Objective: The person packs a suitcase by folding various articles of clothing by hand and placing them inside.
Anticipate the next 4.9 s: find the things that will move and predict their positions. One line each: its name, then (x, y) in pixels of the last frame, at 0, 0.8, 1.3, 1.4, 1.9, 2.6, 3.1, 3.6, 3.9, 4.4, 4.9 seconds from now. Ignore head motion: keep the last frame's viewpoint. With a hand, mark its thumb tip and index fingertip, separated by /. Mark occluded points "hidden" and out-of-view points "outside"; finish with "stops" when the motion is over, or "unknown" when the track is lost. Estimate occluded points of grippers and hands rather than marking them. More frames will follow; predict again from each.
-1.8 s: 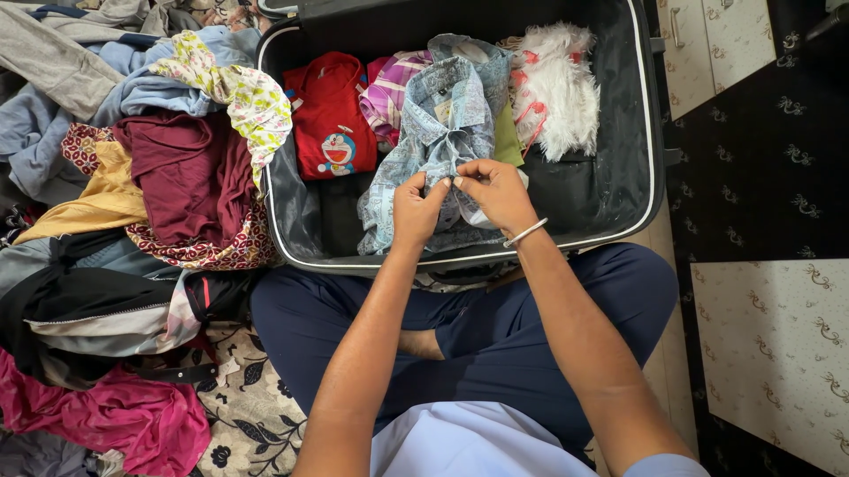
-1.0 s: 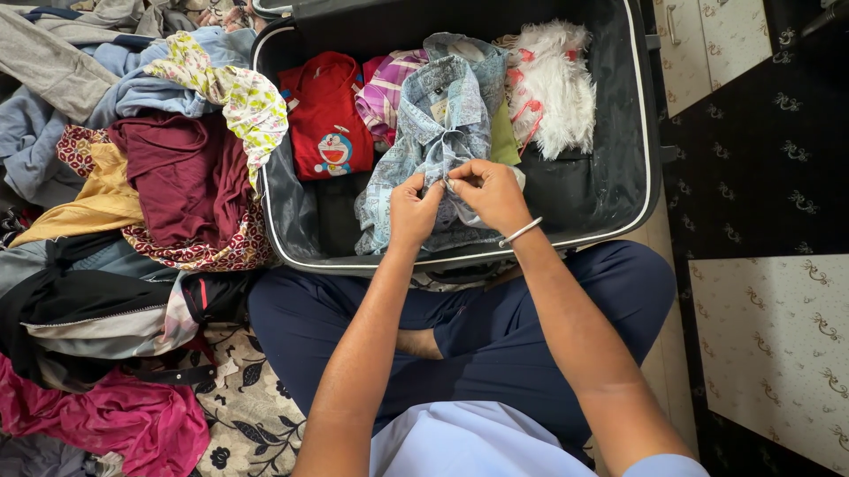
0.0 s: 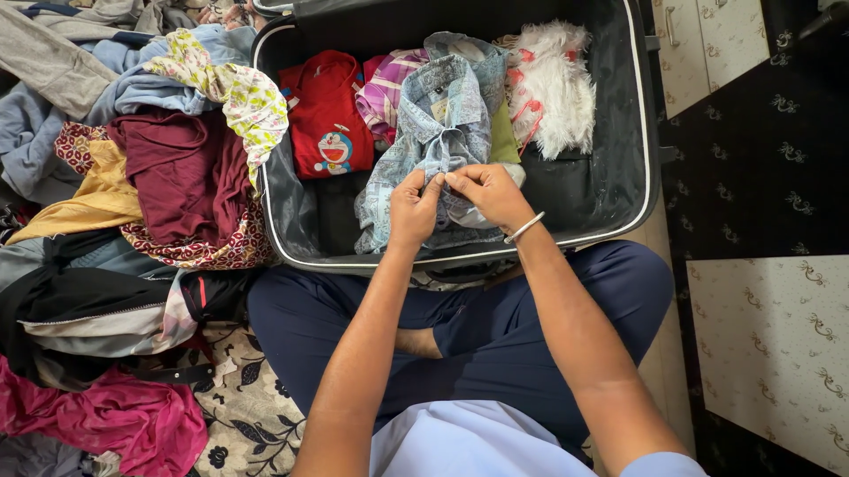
light blue patterned collared shirt: (427, 152) (437, 152) (445, 153) (445, 152) (455, 148) (427, 150) stops
left hand: (440, 175)/(429, 193) (451, 185)/(426, 166) (472, 183)/(456, 178) (470, 183)/(456, 184) (437, 139)/(433, 155) (435, 188)/(437, 196) (435, 188)/(436, 190) (439, 188)/(439, 194) stops
right hand: (450, 180)/(446, 186) (527, 132)/(523, 134) (527, 135)/(524, 136) (530, 133)/(526, 134) (503, 148)/(500, 148) (458, 175)/(450, 176) (454, 184)/(455, 180) (455, 188)/(452, 182) (450, 190)/(450, 185) (449, 189)/(450, 182) (455, 196)/(449, 188)

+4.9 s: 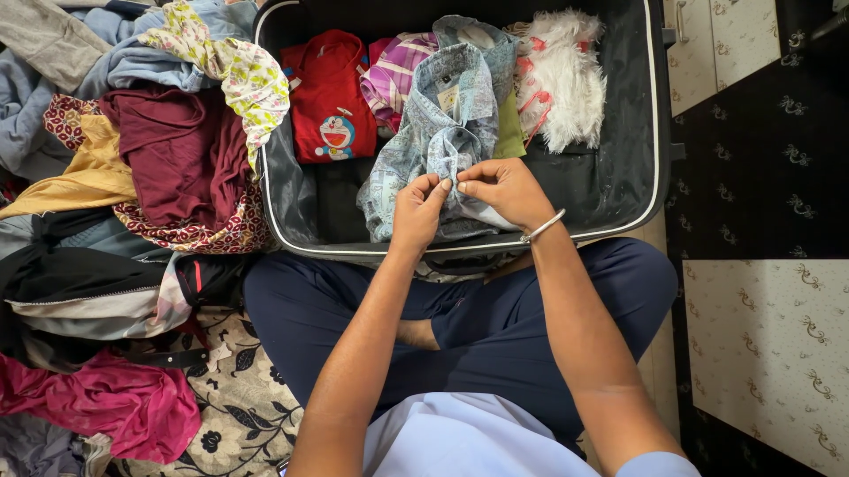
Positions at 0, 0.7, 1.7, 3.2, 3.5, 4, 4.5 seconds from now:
right hand: (464, 187)/(458, 180) (452, 187)/(457, 179) (456, 178)/(457, 173) (466, 181)/(456, 176) (455, 185)/(456, 180) (446, 183)/(454, 177) (446, 187)/(452, 168)

